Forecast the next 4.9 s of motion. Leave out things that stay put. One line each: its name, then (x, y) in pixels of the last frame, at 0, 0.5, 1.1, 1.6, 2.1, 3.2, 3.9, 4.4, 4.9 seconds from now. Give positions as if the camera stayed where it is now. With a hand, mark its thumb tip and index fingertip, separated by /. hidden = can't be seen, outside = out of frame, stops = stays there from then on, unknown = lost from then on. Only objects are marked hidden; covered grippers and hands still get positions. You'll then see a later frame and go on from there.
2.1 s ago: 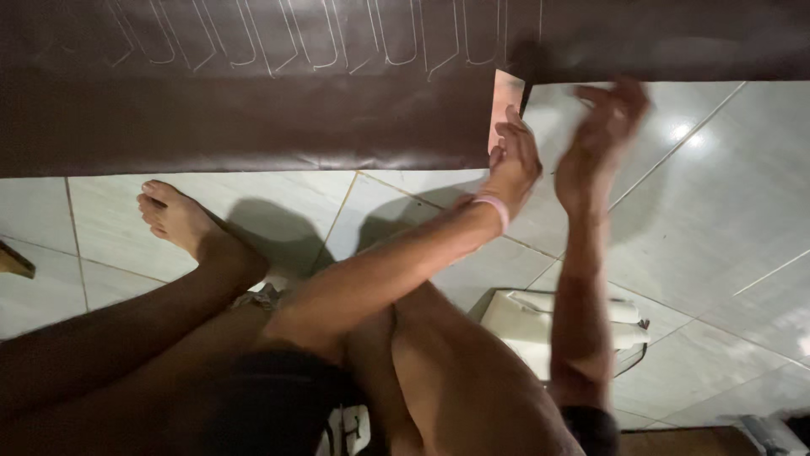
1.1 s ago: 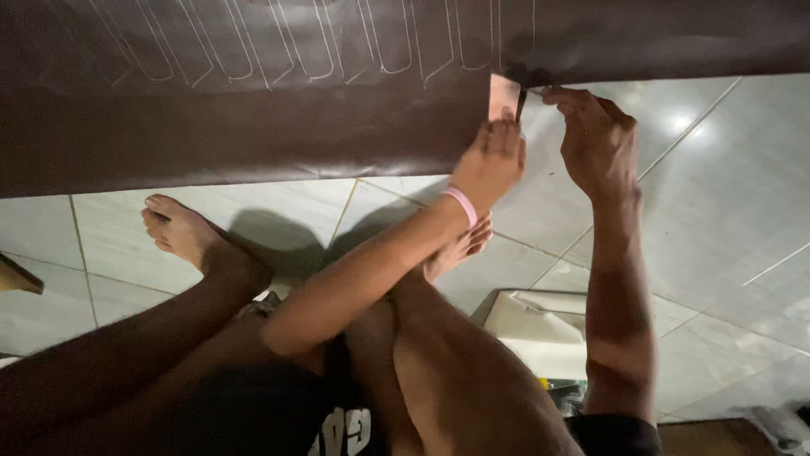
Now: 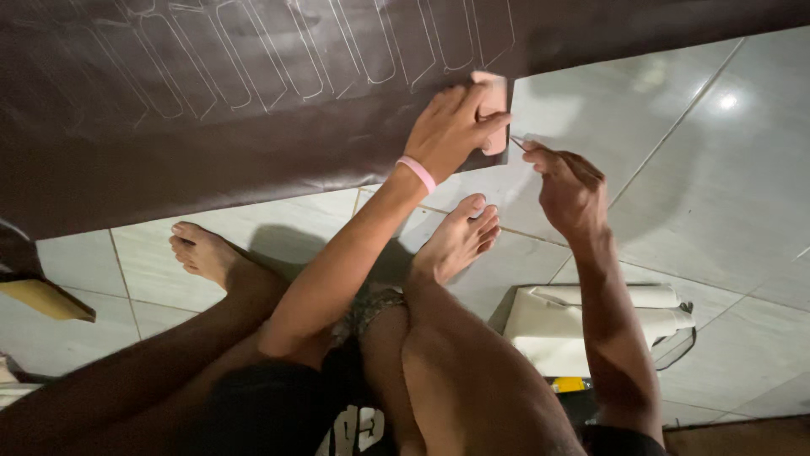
pink paper template: (492, 111) (488, 126) (495, 128) (493, 129) (481, 119) (477, 116) (487, 125) (430, 105) (471, 138)
thin marking pen: (521, 144) hidden hidden hidden hidden (501, 84) (502, 172) hidden hidden
left hand: (480, 133)/(499, 116) (486, 153)/(464, 108) (481, 167)/(486, 120) (481, 165)/(486, 120) (487, 156)/(496, 134) (482, 154)/(479, 143) (473, 143)/(479, 144) (443, 114)/(424, 107) (466, 175)/(453, 117)
right hand: (546, 164)/(536, 160) (529, 177)/(534, 157) (499, 175)/(509, 153) (497, 176)/(508, 153) (560, 127)/(550, 111) (523, 102)/(501, 95) (511, 187)/(503, 182) (544, 179)/(534, 177) (478, 185)/(491, 148)

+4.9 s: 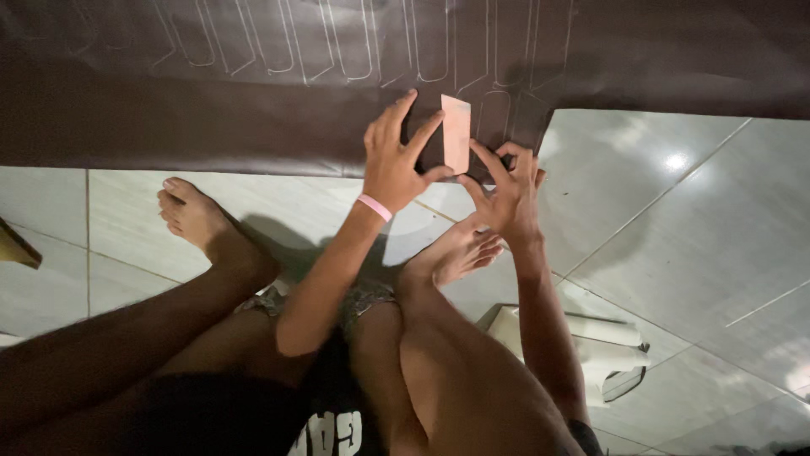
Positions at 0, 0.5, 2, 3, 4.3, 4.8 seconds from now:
pink paper template: (456, 134) (455, 131) (436, 132) (439, 108) (404, 128) (418, 131)
left hand: (450, 171)/(440, 112) (452, 171)/(440, 111) (443, 181)/(450, 158) (444, 142)/(445, 127) (398, 129)/(400, 126) (414, 167)/(409, 123)
right hand: (461, 183)/(475, 146) (460, 177)/(473, 145) (445, 156)/(437, 147) (500, 119)/(484, 112) (493, 171)/(483, 166) (441, 167)/(451, 137)

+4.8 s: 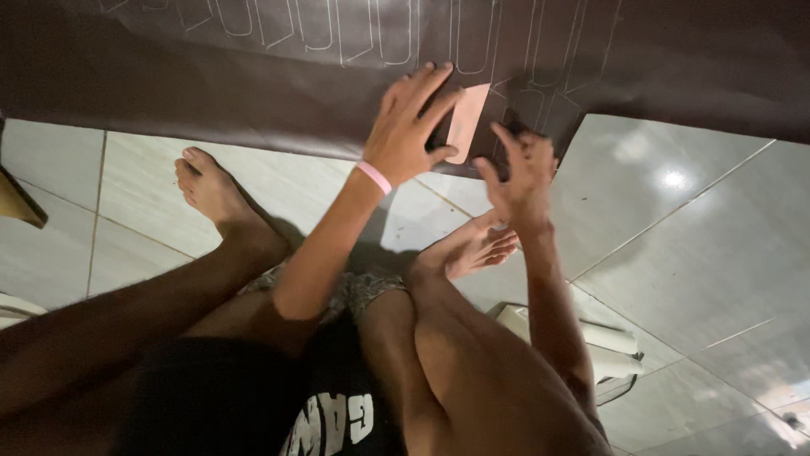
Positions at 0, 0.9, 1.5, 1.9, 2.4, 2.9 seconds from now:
pink paper template: (467, 123) (443, 129) (452, 115) (458, 124) (462, 124) (471, 125)
left hand: (457, 160)/(461, 113) (438, 140)/(439, 112) (446, 153)/(441, 80) (444, 163)/(460, 90) (448, 164)/(464, 103) (457, 152)/(466, 115)
right hand: (484, 163)/(499, 133) (485, 160)/(496, 136) (483, 166)/(490, 141) (469, 168)/(480, 141) (475, 165)/(479, 141) (507, 153)/(521, 130)

